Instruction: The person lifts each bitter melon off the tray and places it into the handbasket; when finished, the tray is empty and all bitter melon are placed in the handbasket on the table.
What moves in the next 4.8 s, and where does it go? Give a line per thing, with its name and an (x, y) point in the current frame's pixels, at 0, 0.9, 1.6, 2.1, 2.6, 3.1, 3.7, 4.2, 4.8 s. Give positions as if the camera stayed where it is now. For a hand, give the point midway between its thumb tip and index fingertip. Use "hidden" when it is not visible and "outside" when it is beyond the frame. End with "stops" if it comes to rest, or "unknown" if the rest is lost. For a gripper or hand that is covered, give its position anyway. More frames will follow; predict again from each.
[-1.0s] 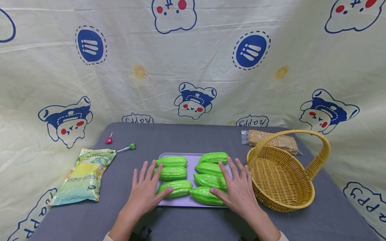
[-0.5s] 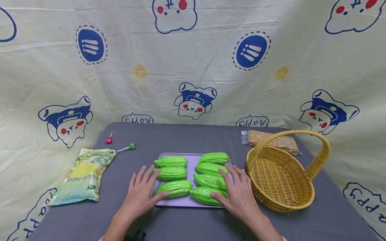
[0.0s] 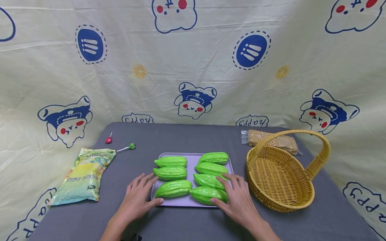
green bitter melon: (209, 196) (209, 196) (209, 195) (209, 195) (218, 190) (227, 186) (247, 180) (261, 177) (275, 171)
right hand: (220, 187) (221, 195) (221, 195) (222, 195) (231, 190) (240, 187) (258, 182) (273, 178) (287, 172)

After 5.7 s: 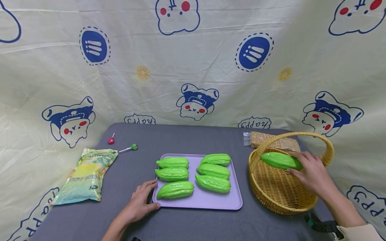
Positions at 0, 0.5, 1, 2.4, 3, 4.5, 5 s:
green bitter melon: (282, 161) (281, 158) (279, 158) (273, 162) stops
right hand: (294, 161) (290, 159) (287, 158) (281, 162) (279, 162) (283, 156) (281, 160)

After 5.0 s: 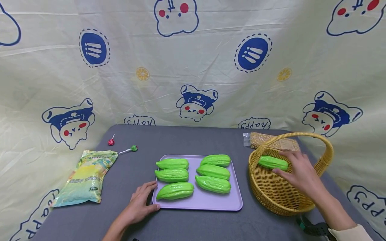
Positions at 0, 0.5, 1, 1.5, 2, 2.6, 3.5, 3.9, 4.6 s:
green bitter melon: (213, 184) (213, 184) (213, 184) (213, 184) (213, 184) (213, 184) (214, 184) (218, 182) (239, 180)
right hand: (280, 161) (271, 172) (252, 181) (232, 185) (224, 184) (222, 184) (224, 184) (228, 184) (251, 181)

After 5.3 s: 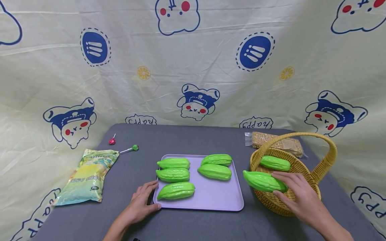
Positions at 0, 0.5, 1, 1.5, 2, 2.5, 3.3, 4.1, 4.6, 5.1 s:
green bitter melon: (265, 181) (283, 181) (290, 178) (288, 174) (284, 170) (281, 168) (279, 172) (279, 175) stops
right hand: (277, 183) (293, 181) (300, 178) (297, 174) (293, 169) (290, 169) (288, 171) stops

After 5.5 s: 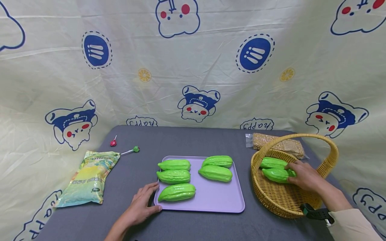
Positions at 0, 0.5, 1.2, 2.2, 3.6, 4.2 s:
right hand: (290, 174) (289, 173) (285, 172) (258, 179) (225, 176) (223, 173)

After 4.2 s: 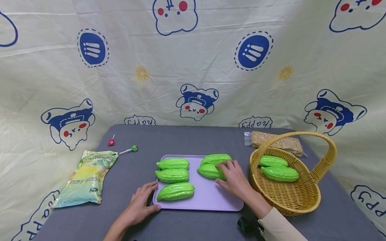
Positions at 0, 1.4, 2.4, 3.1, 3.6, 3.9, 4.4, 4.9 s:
green bitter melon: (214, 171) (216, 172) (247, 177) (271, 177) (278, 177) (281, 177) (282, 179) (282, 182)
right hand: (222, 172) (225, 172) (257, 177) (281, 178) (289, 177) (289, 177) (290, 178) (290, 181)

